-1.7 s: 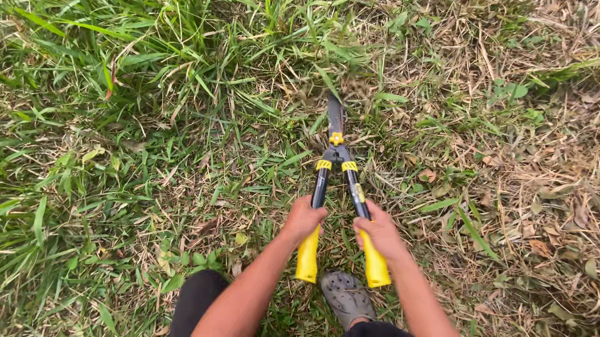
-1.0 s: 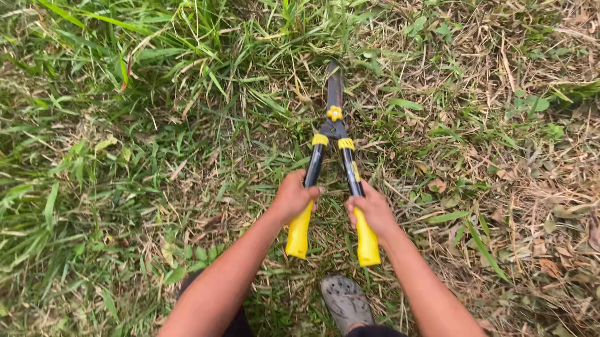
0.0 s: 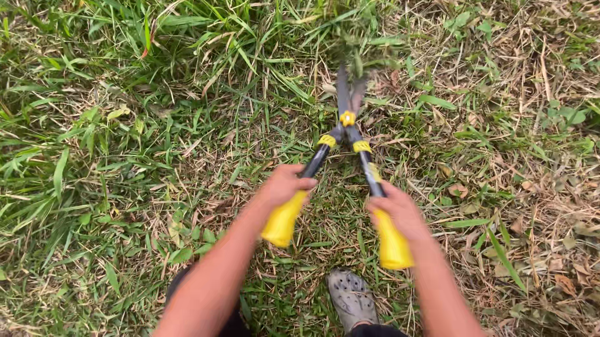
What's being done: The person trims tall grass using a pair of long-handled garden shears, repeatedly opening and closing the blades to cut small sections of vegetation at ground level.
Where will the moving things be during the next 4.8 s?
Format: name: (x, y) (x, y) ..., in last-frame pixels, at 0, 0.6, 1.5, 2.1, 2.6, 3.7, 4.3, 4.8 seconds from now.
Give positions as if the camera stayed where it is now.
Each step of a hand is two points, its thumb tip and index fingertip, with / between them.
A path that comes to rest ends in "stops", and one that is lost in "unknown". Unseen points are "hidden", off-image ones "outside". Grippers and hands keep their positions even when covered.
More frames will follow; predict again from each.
yellow-handled garden shears: (347, 127) (390, 188) (420, 198) (443, 201) (486, 195) (460, 202) (432, 219) (436, 200)
left hand: (317, 188)/(318, 181) (315, 229)/(324, 219) (369, 247)/(370, 239) (379, 253)/(383, 244) (420, 215)/(417, 211) (396, 222)/(399, 218) (359, 244)/(371, 234) (375, 241)/(381, 232)
right hand: (370, 203)/(367, 185) (431, 292)/(431, 260) (421, 292)/(422, 263) (434, 304)/(442, 271) (469, 287)/(466, 260) (460, 299)/(458, 271) (439, 321)/(442, 286) (433, 291)/(440, 261)

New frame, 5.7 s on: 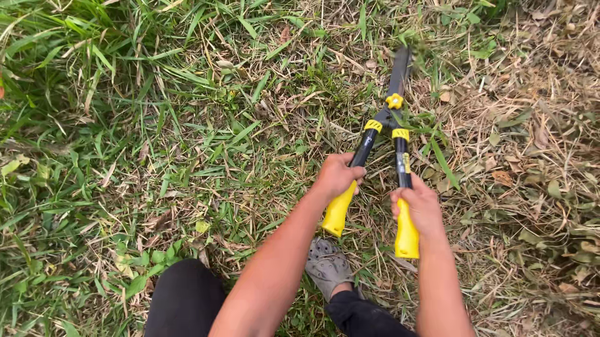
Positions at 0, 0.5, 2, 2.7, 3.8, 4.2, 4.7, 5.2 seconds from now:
yellow-handled garden shears: (392, 111) (364, 140) (331, 147) (386, 188) (327, 192) (316, 185) (271, 159) (245, 95)
left hand: (365, 174)/(367, 165) (329, 200)/(331, 189) (317, 219)/(316, 199) (344, 249)/(350, 232) (302, 233)/(298, 246) (282, 232)/(278, 244) (275, 224)/(271, 228) (225, 181)/(232, 172)
right hand: (398, 195)/(397, 173) (381, 223)/(379, 202) (353, 229)/(355, 198) (391, 274)/(399, 250) (373, 267)/(374, 239) (375, 255)/(371, 226) (327, 228)/(324, 199) (316, 147)/(306, 129)

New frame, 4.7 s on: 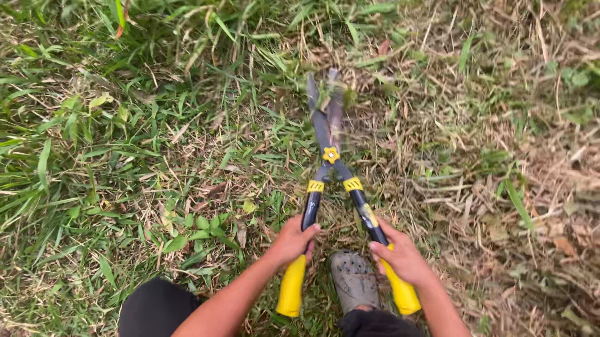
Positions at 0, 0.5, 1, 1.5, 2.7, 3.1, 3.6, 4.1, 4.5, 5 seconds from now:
yellow-handled garden shears: (332, 165) (330, 98) (336, 52) (339, 74) (338, 74) (342, 33) (367, 24) (331, 70) (352, 77) (369, 87)
left hand: (318, 228)/(312, 231) (286, 173)/(291, 166) (326, 119)/(326, 117) (286, 142)/(289, 134) (268, 123)/(274, 115) (311, 110)/(308, 96) (316, 117)/(314, 93) (330, 148)/(320, 131) (341, 158)/(334, 139) (336, 166)/(334, 151)
right hand: (370, 248)/(371, 217) (384, 167)/(376, 146) (365, 121)/(362, 105) (405, 138)/(396, 120) (406, 136)/(393, 118) (375, 109)/(372, 85) (402, 117)/(401, 90) (359, 140)/(359, 117) (379, 155)/(381, 132) (402, 164)/(407, 138)

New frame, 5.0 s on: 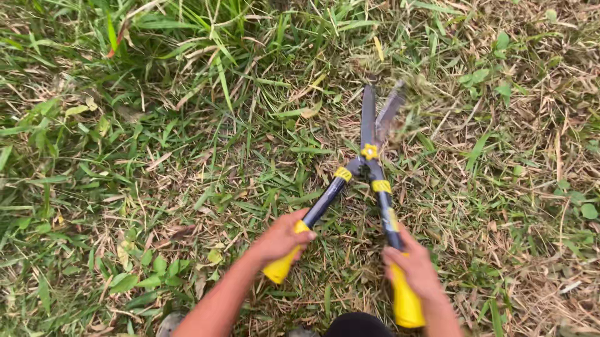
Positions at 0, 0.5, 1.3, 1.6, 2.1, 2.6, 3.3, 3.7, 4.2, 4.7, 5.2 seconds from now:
yellow-handled garden shears: (367, 160) (366, 173) (321, 148) (320, 140) (332, 138) (325, 145) (304, 122) (318, 129) (338, 150) (387, 196) (383, 179)
left hand: (313, 240)/(317, 219) (298, 241)/(307, 218) (289, 227)/(285, 201) (300, 225)/(298, 204) (289, 218)/(293, 201) (281, 221)/(282, 195) (294, 210)/(285, 183) (300, 209)/(293, 191) (315, 234)/(312, 224) (306, 238)/(306, 237) (313, 227)/(308, 221)
right hand: (384, 249)/(395, 220) (409, 264)/(411, 229) (345, 227)/(349, 198) (343, 225)/(349, 195) (362, 222)/(372, 190) (360, 227)/(364, 192) (328, 200)/(333, 170) (330, 209)/(340, 179) (345, 234)/(357, 204) (408, 296)/(415, 264) (386, 271)/(399, 238)

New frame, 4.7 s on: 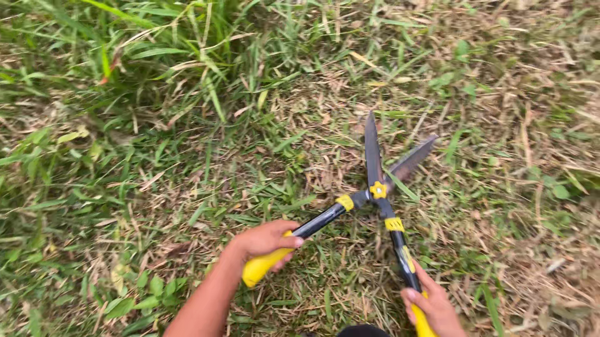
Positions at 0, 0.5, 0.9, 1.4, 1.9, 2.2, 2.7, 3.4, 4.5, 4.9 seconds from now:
yellow-handled garden shears: (376, 196) (370, 180) (390, 190) (402, 171) (406, 204) (440, 174) (429, 187) (401, 171) (286, 174) (237, 116)
left hand: (301, 243)/(302, 242) (308, 232)/(302, 227) (307, 231)/(316, 219) (331, 214)/(334, 206) (318, 230)/(330, 220) (400, 250)/(399, 224) (366, 244)/(371, 229) (331, 219)/(336, 210) (232, 257)/(238, 229) (254, 190)/(246, 178)
right hand: (407, 293)/(411, 261) (383, 269)/(391, 236) (420, 287)/(423, 253) (414, 257)/(421, 226) (424, 309)/(433, 274) (420, 259)/(437, 233) (413, 275)/(431, 249) (425, 260)/(429, 231) (356, 240)/(348, 208) (287, 169)/(284, 144)

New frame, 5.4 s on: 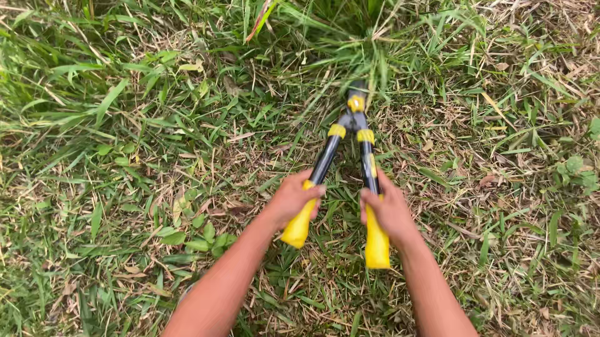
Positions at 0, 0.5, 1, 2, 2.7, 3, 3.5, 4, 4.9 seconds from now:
yellow-handled garden shears: (354, 114) (346, 128) (365, 145) (366, 148) (324, 131) (352, 136) (408, 133) (406, 139) (349, 126)
left hand: (327, 190)/(326, 182) (320, 206)/(320, 194) (329, 220)/(330, 204) (327, 221)/(325, 195) (285, 204)/(285, 180) (314, 209)/(311, 183) (349, 184)/(355, 167) (353, 202)/(358, 174) (308, 186)/(299, 184)
right hand: (363, 194)/(369, 167) (355, 206)/(363, 181) (382, 227)/(389, 198) (368, 227)/(373, 203) (327, 211)/(337, 186) (359, 217)/(369, 188) (425, 221)/(426, 192) (415, 228)/(421, 201) (364, 202)/(363, 180)

